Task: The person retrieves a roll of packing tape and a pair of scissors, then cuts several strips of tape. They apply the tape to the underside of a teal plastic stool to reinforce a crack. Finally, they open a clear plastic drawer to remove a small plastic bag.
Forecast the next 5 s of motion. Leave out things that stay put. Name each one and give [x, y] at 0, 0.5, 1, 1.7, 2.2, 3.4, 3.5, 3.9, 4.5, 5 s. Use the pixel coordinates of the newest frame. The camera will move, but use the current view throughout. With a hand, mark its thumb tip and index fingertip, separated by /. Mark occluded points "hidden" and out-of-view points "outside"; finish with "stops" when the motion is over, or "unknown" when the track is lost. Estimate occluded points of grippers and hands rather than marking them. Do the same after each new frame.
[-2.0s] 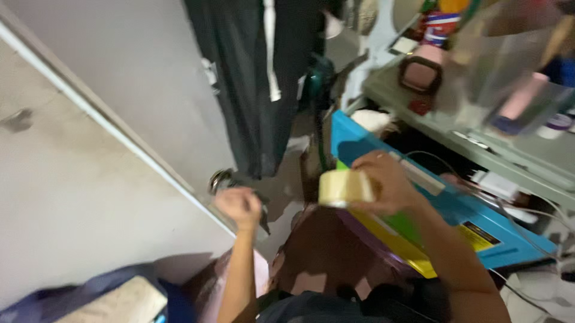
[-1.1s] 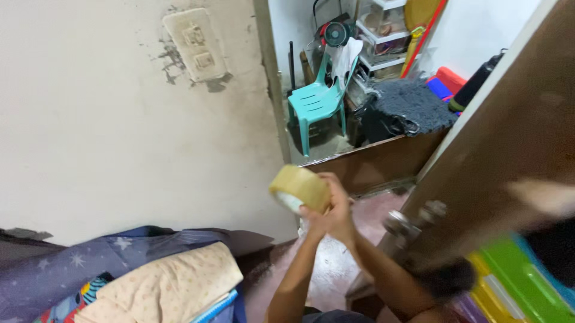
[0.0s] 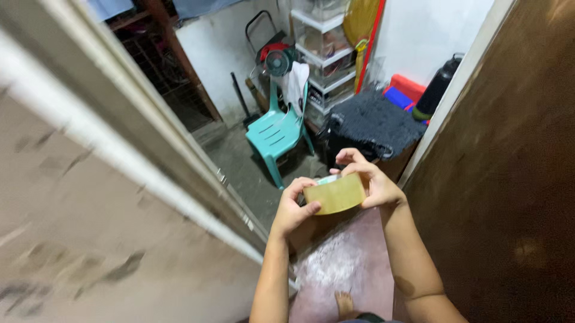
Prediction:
roll of clear packing tape: [334, 194] [325, 129] [281, 96] [271, 98] [253, 106] [253, 101] [254, 100] [254, 77] [242, 53] [231, 63]
left hand: [322, 206]/[316, 187] [322, 129]/[320, 129] [279, 107]/[274, 102] [259, 103]/[260, 98] [249, 108]/[246, 104] [240, 101]/[236, 98] [240, 100]/[239, 97] [243, 80]/[234, 77] [227, 56]/[227, 57] [223, 55]/[221, 61]
right hand: [355, 206]/[343, 182] [336, 136]/[334, 110] [287, 90]/[282, 75] [275, 98]/[265, 103] [256, 106]/[252, 90] [260, 108]/[261, 89] [262, 109]/[262, 87] [261, 82]/[263, 69] [249, 59]/[250, 50] [233, 64]/[224, 59]

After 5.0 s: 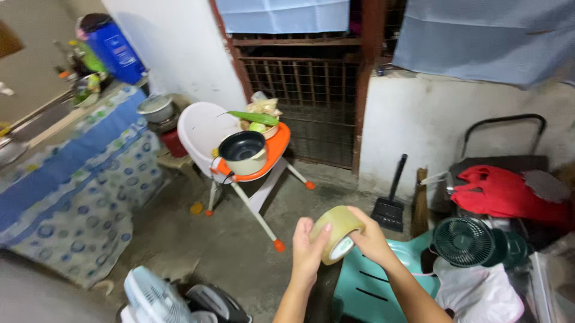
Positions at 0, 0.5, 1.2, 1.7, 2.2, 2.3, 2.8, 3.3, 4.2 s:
roll of clear packing tape: [336, 234] [356, 246] outside outside outside outside [413, 311] [365, 317] [366, 317]
left hand: [326, 225]/[317, 228] [342, 276]/[336, 255] outside outside outside outside outside/[395, 306] outside/[348, 311] outside/[346, 306]
right hand: [346, 229]/[342, 209] [351, 240]/[338, 236] outside/[511, 314] outside outside/[472, 294] [473, 318]/[467, 291] [405, 298]/[436, 277] [387, 293]/[400, 283] [384, 291]/[395, 275]

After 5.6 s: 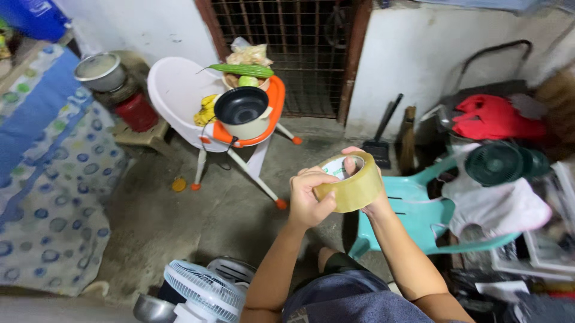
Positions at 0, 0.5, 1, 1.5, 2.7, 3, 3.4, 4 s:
roll of clear packing tape: [348, 181] [284, 110] [216, 96] [107, 105] outside outside outside outside
left hand: [334, 194]/[337, 182] [270, 118]/[272, 110] [205, 105]/[205, 98] [94, 117]/[95, 108] outside outside outside outside
right hand: [348, 159]/[343, 152] [278, 96]/[273, 97] [212, 93]/[205, 89] [103, 105]/[95, 99] outside outside outside outside

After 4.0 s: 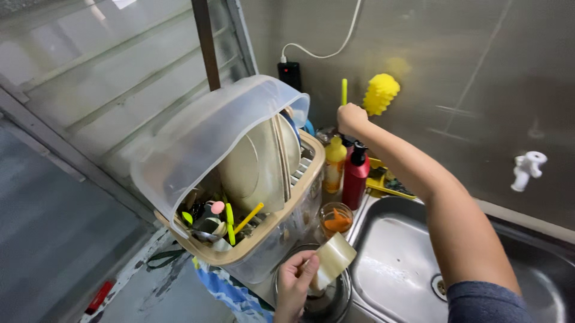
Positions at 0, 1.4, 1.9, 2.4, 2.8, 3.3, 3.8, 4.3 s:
roll of clear packing tape: [331, 260] [327, 254] [326, 254] [331, 251] [333, 245] [340, 236] [363, 264] outside
blue-handled scissors: hidden hidden [331, 114] [342, 100] [363, 76] [443, 115] [466, 262] outside
left hand: [315, 259]/[321, 258] [312, 252]/[318, 252] [313, 251]/[318, 251] [316, 247]/[322, 248] [317, 243]/[324, 241] [322, 241]/[329, 239] [347, 258]/[358, 251] outside
right hand: [341, 126]/[344, 122] [348, 125]/[352, 120] [338, 112]/[346, 106] [337, 88]/[346, 85] [363, 62]/[366, 66] [438, 147]/[427, 132] [441, 281]/[442, 273] outside

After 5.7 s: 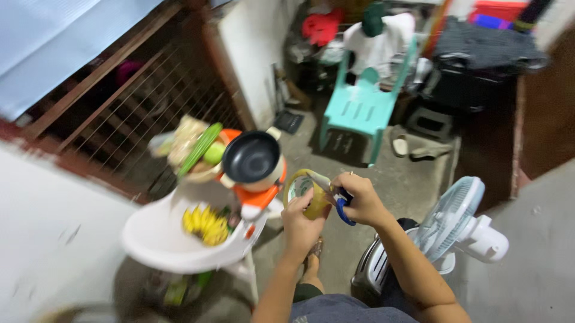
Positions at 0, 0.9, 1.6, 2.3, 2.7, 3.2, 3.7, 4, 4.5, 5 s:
roll of clear packing tape: [306, 193] [369, 72] [388, 39] [368, 23] [362, 27] [362, 37] [367, 37] [367, 41] [374, 39] [375, 41]
blue-handled scissors: [336, 196] [384, 76] [404, 41] [384, 19] [374, 30] [372, 34] [375, 28] [374, 37] [384, 33] [385, 35]
left hand: [328, 207]/[317, 187] [379, 85]/[374, 82] [402, 48]/[396, 45] [378, 29]/[372, 21] [375, 30]/[367, 21] [368, 32]/[366, 30] [365, 31]/[364, 31] [369, 34]/[364, 30] [382, 44]/[373, 24] [382, 48]/[374, 31]
right hand: [329, 199]/[335, 190] [387, 79]/[385, 69] [406, 43]/[403, 37] [381, 25]/[383, 16] [378, 33]/[372, 23] [374, 39]/[372, 31] [375, 33]/[373, 26] [377, 41]/[375, 32] [382, 41]/[384, 35] [383, 43]/[384, 37]

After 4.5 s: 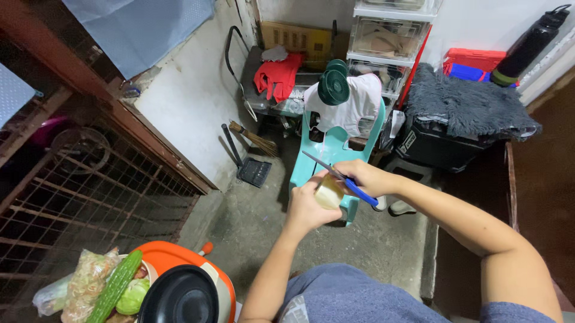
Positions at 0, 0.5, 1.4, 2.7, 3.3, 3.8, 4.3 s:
roll of clear packing tape: [329, 192] [331, 190] [315, 199] [323, 210] [327, 231] stops
blue-handled scissors: [343, 179] [345, 181] [339, 179] [339, 165] [336, 196] [339, 192] [345, 201]
left hand: [340, 208]/[326, 169] [341, 208]/[328, 172] [320, 190]/[314, 176] [325, 207]/[325, 210] [329, 229]/[329, 231] [331, 228]/[332, 229] [331, 226]/[326, 219]
right hand: [341, 191]/[343, 183] [343, 194]/[343, 185] [328, 187]/[331, 180] [342, 168]/[341, 165] [336, 197]/[335, 196] [339, 197]/[339, 193] [339, 198]/[342, 190]

